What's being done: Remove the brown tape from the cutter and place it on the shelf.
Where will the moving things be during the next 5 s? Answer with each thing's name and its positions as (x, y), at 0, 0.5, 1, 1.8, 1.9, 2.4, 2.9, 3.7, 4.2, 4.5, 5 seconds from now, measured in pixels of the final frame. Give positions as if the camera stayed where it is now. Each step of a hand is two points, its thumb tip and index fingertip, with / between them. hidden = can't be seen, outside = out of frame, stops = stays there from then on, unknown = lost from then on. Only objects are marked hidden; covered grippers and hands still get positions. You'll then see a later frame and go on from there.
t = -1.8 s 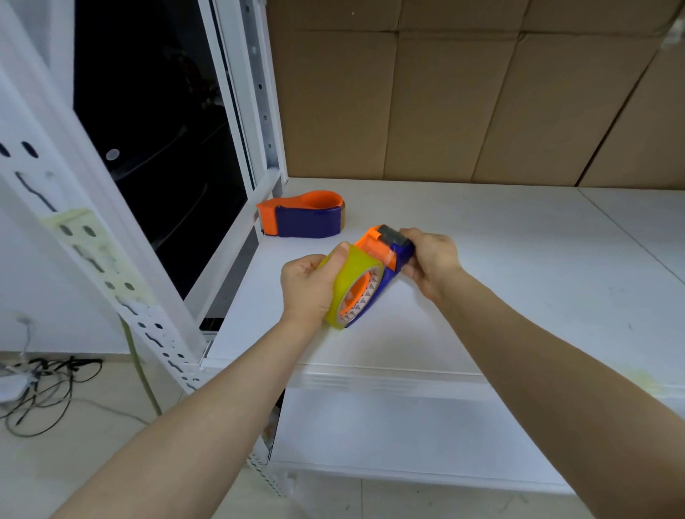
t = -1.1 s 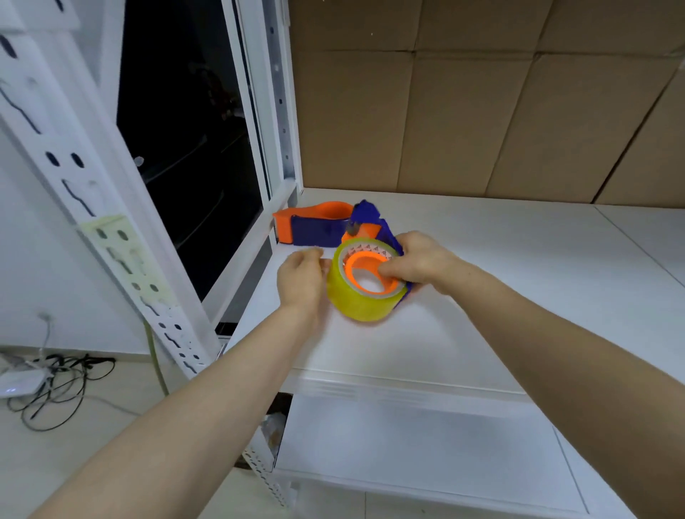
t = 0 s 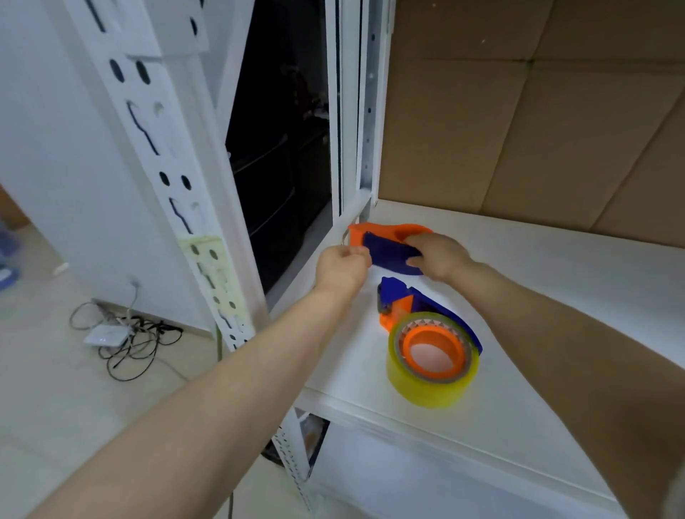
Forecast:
blue and orange tape cutter: (390, 247) (469, 258) (483, 259) (499, 269) (499, 268) (477, 301) (457, 267) stops
brown tape roll: hidden (479, 286) (518, 295) (486, 294) (490, 293) (493, 267) (486, 230) outside hidden hidden hidden
left hand: (366, 253)/(372, 253) (416, 253)/(430, 252) (525, 333)/(512, 307) (470, 310)/(477, 293) (476, 310)/(482, 294) (474, 281)/(483, 275) (481, 247)/(485, 228) outside unknown
right hand: (409, 257)/(402, 246) (503, 270)/(488, 276) (531, 279)/(516, 277) (536, 292)/(524, 274) (526, 297)/(518, 272) (528, 296)/(525, 305) (515, 267)/(528, 235) outside unknown

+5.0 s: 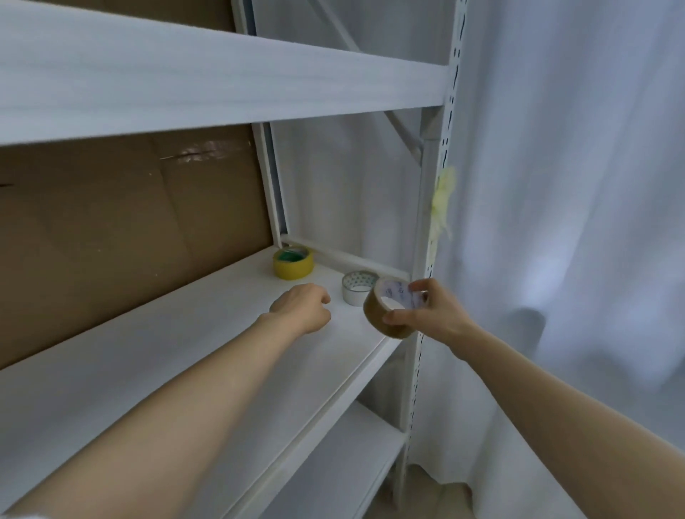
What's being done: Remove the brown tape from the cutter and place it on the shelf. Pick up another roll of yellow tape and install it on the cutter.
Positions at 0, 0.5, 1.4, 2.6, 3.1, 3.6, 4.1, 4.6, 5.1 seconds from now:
brown tape roll: (393, 307) (361, 230) (318, 269) hidden hidden hidden hidden hidden hidden
yellow tape roll with green core: (293, 262) (295, 257) (245, 266) outside hidden hidden hidden hidden hidden
left hand: (319, 309)/(324, 291) (317, 266)/(311, 253) (275, 273)/(265, 268) unknown
right hand: (382, 316)/(407, 284) (356, 230)/(369, 223) (313, 270)/(307, 263) unknown

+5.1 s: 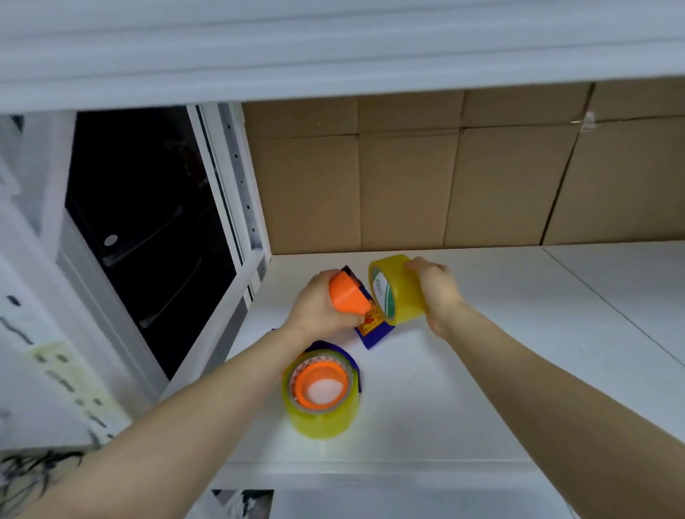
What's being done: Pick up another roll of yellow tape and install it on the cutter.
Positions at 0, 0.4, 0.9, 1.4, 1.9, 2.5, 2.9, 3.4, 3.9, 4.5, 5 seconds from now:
blue and orange tape cutter: (359, 306) (360, 303) (372, 314) (380, 317) (361, 314) (358, 314) (366, 305) (368, 302) (375, 294) stops
yellow tape roll with green core: (397, 289) (385, 301) (396, 311) (401, 314) (383, 325) (381, 333) (382, 331) (384, 330) (386, 331) (386, 328) (389, 326)
left hand: (366, 321)/(342, 274) (368, 329)/(359, 268) (367, 290)/(370, 291) (370, 284)/(375, 292) (392, 323)/(393, 309) (373, 312)/(381, 320) (377, 314)/(385, 318) (384, 319)/(388, 320) (385, 311)/(392, 316) (383, 302)/(389, 312) (393, 316)/(396, 315)
right hand: (406, 262)/(406, 265) (390, 279)/(394, 283) (406, 286)/(399, 296) (416, 285)/(407, 295) (395, 316)/(379, 312) (392, 331)/(385, 318) (395, 311)/(386, 311) (394, 302)/(387, 320) (399, 304)/(391, 316) (395, 314)/(391, 310) (394, 293)/(382, 304)

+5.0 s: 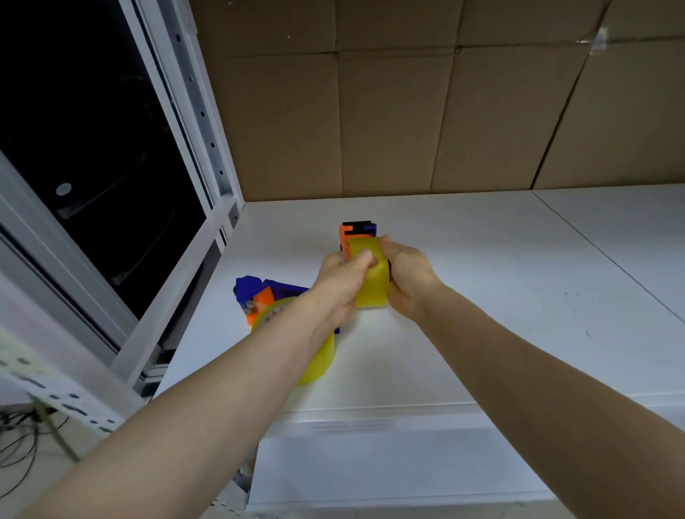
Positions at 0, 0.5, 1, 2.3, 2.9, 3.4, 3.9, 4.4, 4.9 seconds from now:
blue and orange tape cutter: (356, 232) (354, 232) (349, 256) (382, 230) (353, 220) (344, 229) (355, 215) (372, 217) (379, 227)
yellow tape roll with green core: (370, 273) (369, 272) (375, 269) (406, 276) (394, 258) (390, 258) (394, 249) (386, 262) (388, 276)
left hand: (375, 262)/(378, 261) (363, 248)/(373, 252) (365, 246)/(373, 249) (372, 215)/(393, 236) (410, 247)/(385, 236) (400, 258)/(379, 230) (409, 249)/(404, 231) (404, 258)/(403, 247) (405, 271)/(408, 270)
right hand: (377, 237)/(363, 250) (376, 242)/(360, 245) (369, 263)/(381, 248) (410, 228)/(398, 239) (412, 242)/(392, 246) (411, 252)/(395, 246) (416, 249)/(398, 238) (411, 240)/(400, 220) (393, 237)/(390, 238)

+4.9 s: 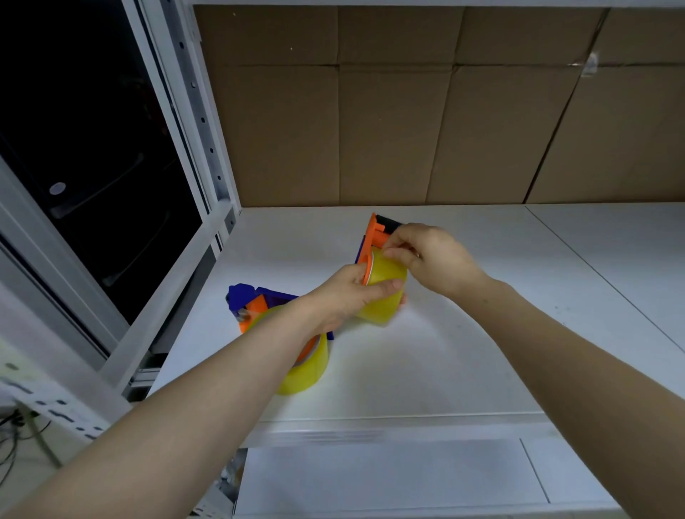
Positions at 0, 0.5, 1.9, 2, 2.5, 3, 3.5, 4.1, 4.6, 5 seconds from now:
blue and orange tape cutter: (376, 238) (386, 248) (411, 267) (412, 267) (410, 275) (401, 281) (403, 280) (402, 287) (406, 299) (419, 303)
yellow tape roll with green core: (383, 287) (381, 291) (385, 300) (385, 300) (380, 299) (375, 297) (376, 296) (368, 298) (367, 299) (361, 286)
left hand: (400, 282)/(403, 281) (398, 265)/(399, 282) (404, 290)/(403, 289) (406, 282)/(403, 288) (408, 272)/(398, 294) (401, 268)/(388, 280) (403, 266)/(390, 283) (390, 252)/(377, 279) (387, 254)/(364, 273) (412, 285)/(413, 284)
right hand: (389, 248)/(386, 249) (403, 233)/(398, 235) (420, 250)/(432, 248) (419, 252)/(432, 252) (415, 259)/(423, 254) (409, 249)/(416, 249) (404, 242)/(409, 243) (409, 260)/(406, 251) (414, 277)/(415, 260) (417, 279)/(420, 263)

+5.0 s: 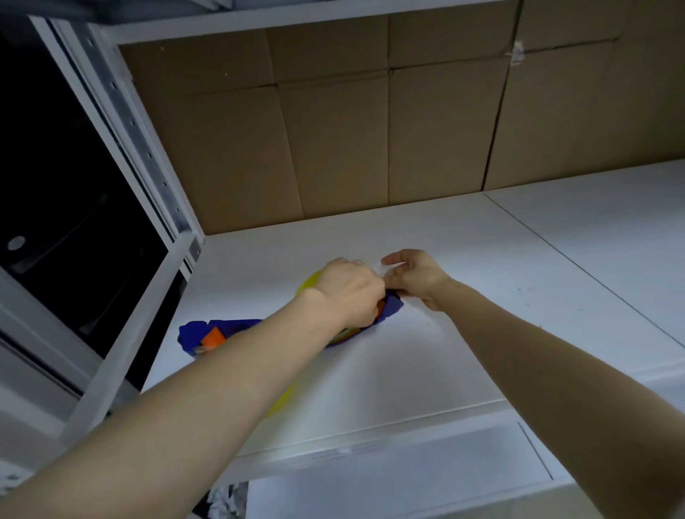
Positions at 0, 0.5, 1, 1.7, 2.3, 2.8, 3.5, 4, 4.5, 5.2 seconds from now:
blue and orange tape cutter: (383, 308) (379, 308) (379, 306) (373, 309) (361, 255) (356, 259) stops
yellow tape roll with green core: (324, 300) (330, 310) (331, 314) (330, 316) (345, 304) stops
left hand: (373, 291)/(376, 289) (370, 293)/(373, 298) (365, 297)/(368, 298) (365, 280)/(338, 282) (358, 287)/(363, 292) (348, 270)/(356, 291) (347, 281)/(352, 292) (352, 265)/(355, 291) (346, 267)/(349, 294) (339, 263)/(346, 292)
right hand: (381, 284)/(383, 267) (374, 279)/(381, 258) (374, 280)/(377, 258) (386, 294)/(393, 283) (367, 218)/(361, 206) (362, 216)/(359, 206) (379, 198)/(374, 190) (385, 196)/(380, 187) (370, 222)/(376, 219) (344, 218)/(355, 232)

